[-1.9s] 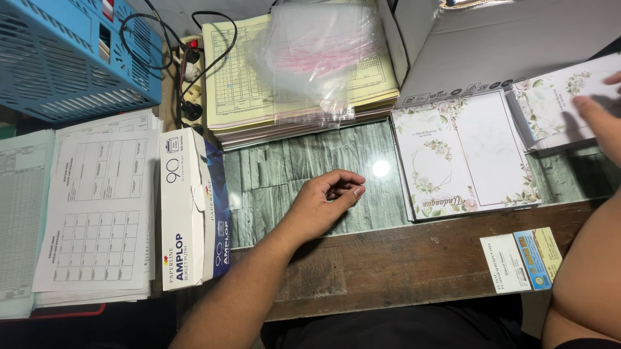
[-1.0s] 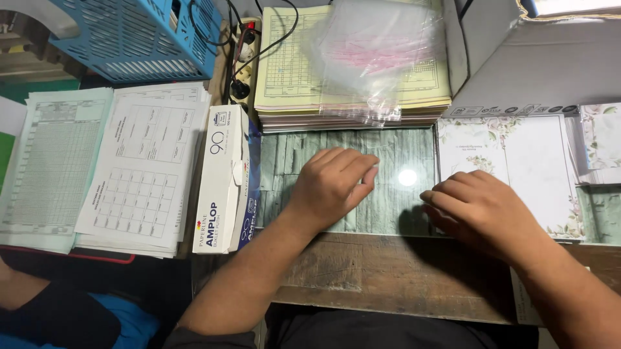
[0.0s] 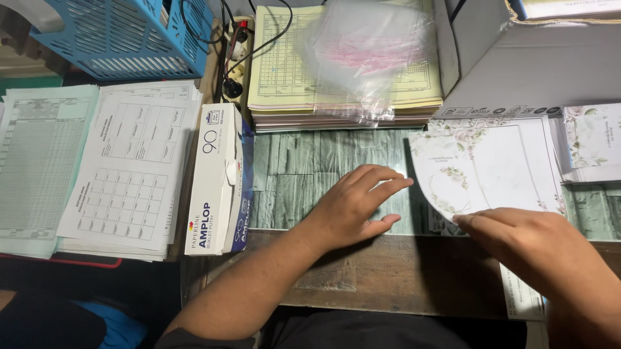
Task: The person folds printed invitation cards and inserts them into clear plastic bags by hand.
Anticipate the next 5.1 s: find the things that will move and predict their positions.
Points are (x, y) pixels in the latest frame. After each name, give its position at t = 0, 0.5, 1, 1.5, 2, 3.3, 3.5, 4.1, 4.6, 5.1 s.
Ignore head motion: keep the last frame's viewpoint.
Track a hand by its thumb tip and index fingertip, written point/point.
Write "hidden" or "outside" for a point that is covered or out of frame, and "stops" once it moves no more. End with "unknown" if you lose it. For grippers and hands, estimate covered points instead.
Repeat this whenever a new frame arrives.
floral invitation card: (487, 174) (437, 188) (372, 218) (378, 207) (363, 200) (362, 214) (363, 215) (364, 213) (365, 210) (359, 207)
left hand: (397, 216)/(407, 188) (366, 204)/(379, 190) (353, 215)/(345, 161) (375, 242)/(383, 186) (353, 224)/(353, 167) (368, 269)/(366, 168) (368, 270)/(366, 169) (368, 271)/(366, 168) (383, 246)/(358, 157) (362, 192)/(332, 154)
right hand: (487, 247)/(463, 220) (484, 220)/(491, 182) (418, 198)/(432, 152) (408, 213)/(400, 187) (372, 255)/(368, 195) (374, 286)/(386, 212) (367, 241)/(380, 174) (391, 323)/(402, 283) (376, 201)/(372, 159) (383, 194)/(379, 160)

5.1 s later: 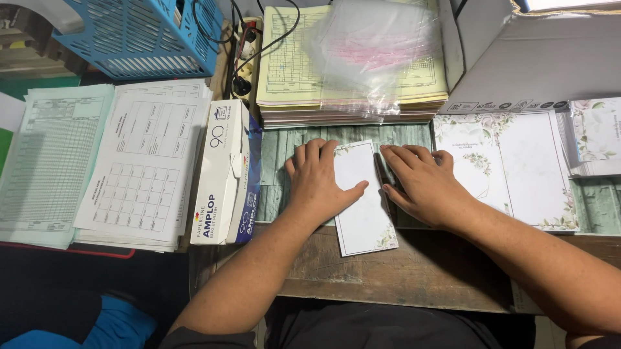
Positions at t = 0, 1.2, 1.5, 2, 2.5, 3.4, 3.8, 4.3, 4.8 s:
floral invitation card: (363, 199) (377, 210) (387, 232) (386, 231) (382, 225) (421, 240) (390, 223) (410, 233) (434, 212)
clear plastic bag: hidden hidden hidden (395, 47) (434, 36) (392, 179) (371, 154) (366, 163) (365, 188)
left hand: (366, 184)/(336, 148) (368, 165)/(358, 143) (377, 126)/(382, 115) (358, 35)/(363, 33) outside (347, 242)/(378, 158) (359, 162)/(371, 158) (354, 155)/(361, 153) (354, 163)/(358, 147)
right hand: (386, 187)/(383, 154) (387, 188)/(388, 134) (386, 202)/(376, 166) (384, 207)/(372, 170) (387, 203)/(379, 178) (447, 221)/(432, 203) (391, 196)/(392, 204) (405, 204)/(416, 212) (443, 181)/(435, 180)

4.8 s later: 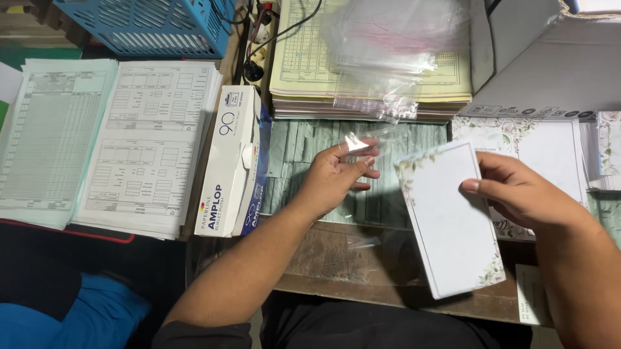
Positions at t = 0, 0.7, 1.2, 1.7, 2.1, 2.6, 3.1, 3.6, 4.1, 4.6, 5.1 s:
floral invitation card: (449, 218) (407, 225) (427, 230) (404, 233) (397, 225) (482, 239) (457, 228) (471, 154) (475, 139) (483, 117) (488, 113)
clear plastic bag: (380, 189) (378, 192) (387, 189) (383, 174) (386, 159) (375, 181) (370, 238) (387, 191) (380, 198) (380, 213) (382, 212)
left hand: (372, 162)/(376, 145) (361, 154)/(386, 149) (398, 175)/(375, 147) (394, 183)/(355, 123) (369, 161)/(355, 122) (378, 178)/(361, 121) (392, 236)/(408, 168) (378, 172)/(363, 133) (368, 157)/(369, 146) (370, 159)/(378, 150) (382, 171)/(385, 157)
right hand: (463, 187)/(453, 186) (432, 197)/(417, 196) (440, 189)/(416, 188) (423, 206)/(407, 206) (421, 204)/(405, 213) (456, 192)/(487, 210) (454, 197)/(441, 200) (495, 146)/(491, 119) (502, 142)/(509, 115) (499, 136)/(512, 126) (500, 136)/(513, 146)

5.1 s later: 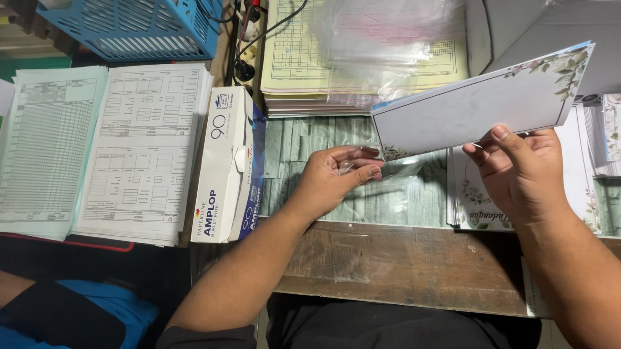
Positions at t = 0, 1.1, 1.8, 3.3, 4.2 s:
floral invitation card: (481, 105) (428, 150) (402, 181) (383, 213) (408, 152)
clear plastic bag: (376, 211) (393, 199) (386, 204) (387, 207) (408, 147)
left hand: (375, 170)/(377, 155) (374, 192)/(380, 134) (377, 181)/(378, 167) (382, 192)/(386, 174) (369, 168)/(367, 154)
right hand: (495, 128)/(509, 138) (457, 161)/(495, 98) (464, 147)/(463, 133) (452, 183)/(435, 172) (441, 168)/(443, 148)

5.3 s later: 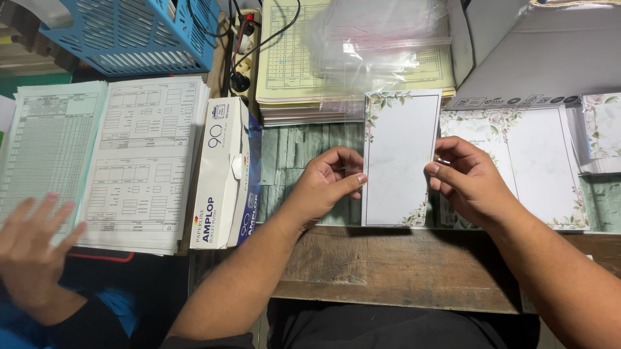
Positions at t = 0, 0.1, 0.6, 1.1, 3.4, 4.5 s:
floral invitation card: (400, 159) (401, 158) (393, 161) (390, 228) hidden (599, 132)
clear plastic bag: (396, 153) (396, 154) (391, 156) (388, 226) hidden (599, 132)
left hand: (363, 180)/(361, 166) (364, 179)/(363, 167) (358, 179)/(358, 168) (370, 231)/(377, 221) (374, 190)/(378, 184) (379, 173)/(358, 180)
right hand: (430, 168)/(431, 151) (431, 166)/(432, 148) (432, 167)/(430, 145) (423, 212)/(415, 199) unknown

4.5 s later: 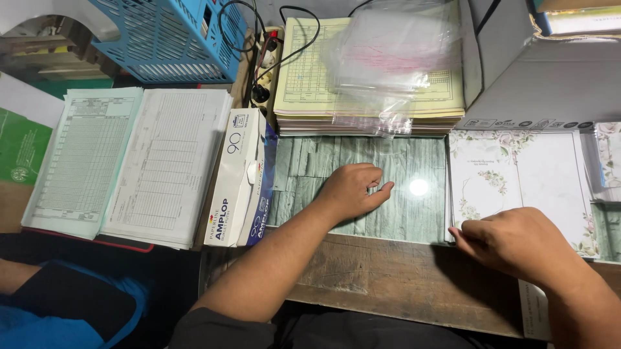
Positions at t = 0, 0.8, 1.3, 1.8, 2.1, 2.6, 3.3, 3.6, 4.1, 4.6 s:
left hand: (390, 186)/(369, 191) (382, 176)/(361, 188) (380, 178)/(356, 189) (379, 175)/(352, 186) (378, 174)/(351, 186) (379, 176)/(355, 187) (381, 185)/(366, 192) (378, 189)/(362, 197) (388, 210)/(375, 213) (386, 241)/(373, 225)
right hand: (455, 234)/(487, 247) (471, 231)/(495, 241) (480, 227)/(512, 240) (492, 221)/(518, 233) (492, 220)/(524, 234) (494, 218)/(520, 230) (503, 184)/(523, 202) (498, 183)/(518, 197) (500, 189)/(514, 200) (502, 181)/(518, 204)

